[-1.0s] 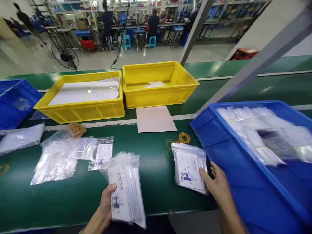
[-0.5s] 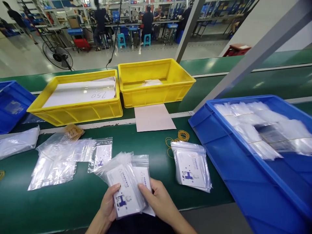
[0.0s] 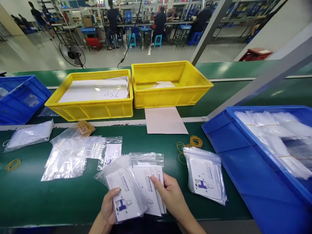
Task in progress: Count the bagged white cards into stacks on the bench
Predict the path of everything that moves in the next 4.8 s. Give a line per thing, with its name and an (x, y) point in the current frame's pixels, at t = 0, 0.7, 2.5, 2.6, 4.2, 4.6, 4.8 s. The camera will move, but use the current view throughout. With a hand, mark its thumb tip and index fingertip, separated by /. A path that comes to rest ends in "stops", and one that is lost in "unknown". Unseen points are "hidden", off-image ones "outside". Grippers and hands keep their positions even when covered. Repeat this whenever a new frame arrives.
stack of bagged white cards: (124, 190) (116, 194) (118, 193) (121, 193) (118, 190) (122, 193) (122, 193)
small batch of bagged white cards: (154, 182) (148, 171) hidden hidden hidden hidden hidden
small batch of bagged white cards: hidden hidden hidden hidden (150, 173) (153, 166) (153, 166)
left hand: (119, 190)/(126, 182) (109, 194)/(117, 182) (114, 192)/(118, 185) (117, 191)/(121, 187) (116, 188)/(120, 180) (121, 189)/(125, 179) (120, 188)/(126, 184)
right hand: (151, 175)/(149, 184) (152, 170)/(150, 166) (157, 167)/(159, 154) (141, 180)/(137, 178) (159, 164)/(157, 162) (134, 184)/(134, 189) (143, 178)/(145, 187)

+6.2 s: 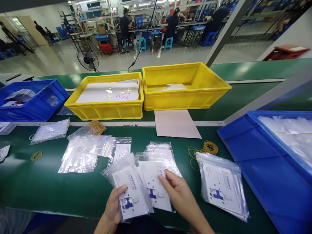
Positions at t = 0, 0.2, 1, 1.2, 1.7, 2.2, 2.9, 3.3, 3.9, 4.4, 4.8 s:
small batch of bagged white cards: (155, 183) (165, 167) (170, 163) (170, 163) (170, 163) hidden hidden hidden hidden hidden hidden
small batch of bagged white cards: hidden hidden hidden hidden hidden hidden (165, 173) (167, 162) hidden hidden hidden
small batch of bagged white cards: hidden hidden hidden hidden hidden hidden hidden (157, 182) (167, 163) hidden hidden
small batch of bagged white cards: hidden hidden hidden hidden hidden hidden hidden hidden (155, 182) (170, 174) (168, 162)
left hand: (129, 185)/(133, 177) (128, 185)/(131, 176) (134, 185)/(136, 176) (135, 186)/(138, 180) (132, 182)/(133, 177) (133, 182)/(133, 173) (129, 183)/(130, 174) (132, 183)/(134, 173) (135, 183)/(135, 172) (131, 182)/(130, 171) (134, 181)/(133, 171)
right hand: (159, 174)/(164, 188) (171, 163)/(170, 159) (150, 179)/(149, 189) (152, 179)/(162, 190) (157, 172)/(158, 176) (156, 175)/(154, 171) (170, 161)/(171, 173) (158, 174)/(159, 186) (152, 179)/(163, 193) (176, 159)/(179, 172) (159, 175)/(167, 192)

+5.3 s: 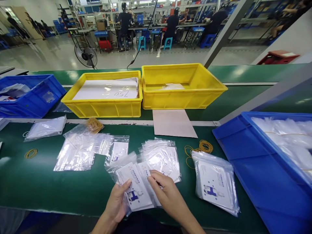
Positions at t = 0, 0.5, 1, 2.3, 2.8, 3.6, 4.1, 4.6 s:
stack of bagged white cards: (135, 185) (135, 186) (130, 185) (134, 187) (133, 186) (163, 173) (166, 163) (164, 164)
thick stack of bagged white cards: (215, 182) (215, 182) (215, 182) (215, 182) (215, 182) (215, 182) (215, 182) (225, 183)
small batch of bagged white cards: (150, 183) (149, 186) (165, 177) hidden hidden hidden hidden hidden
left hand: (132, 179)/(131, 169) (133, 180)/(132, 170) (131, 180)/(129, 170) (133, 180)/(132, 170) (133, 180)/(134, 174) (154, 165)/(143, 151) (159, 167)/(152, 152) (155, 167)/(144, 152)
right hand: (152, 175)/(150, 184) (155, 175)/(154, 178) (166, 164)/(168, 169) (160, 171)/(159, 162) (161, 170)/(159, 162) (189, 166)/(189, 156) (239, 182)/(239, 187) (257, 189)/(250, 191)

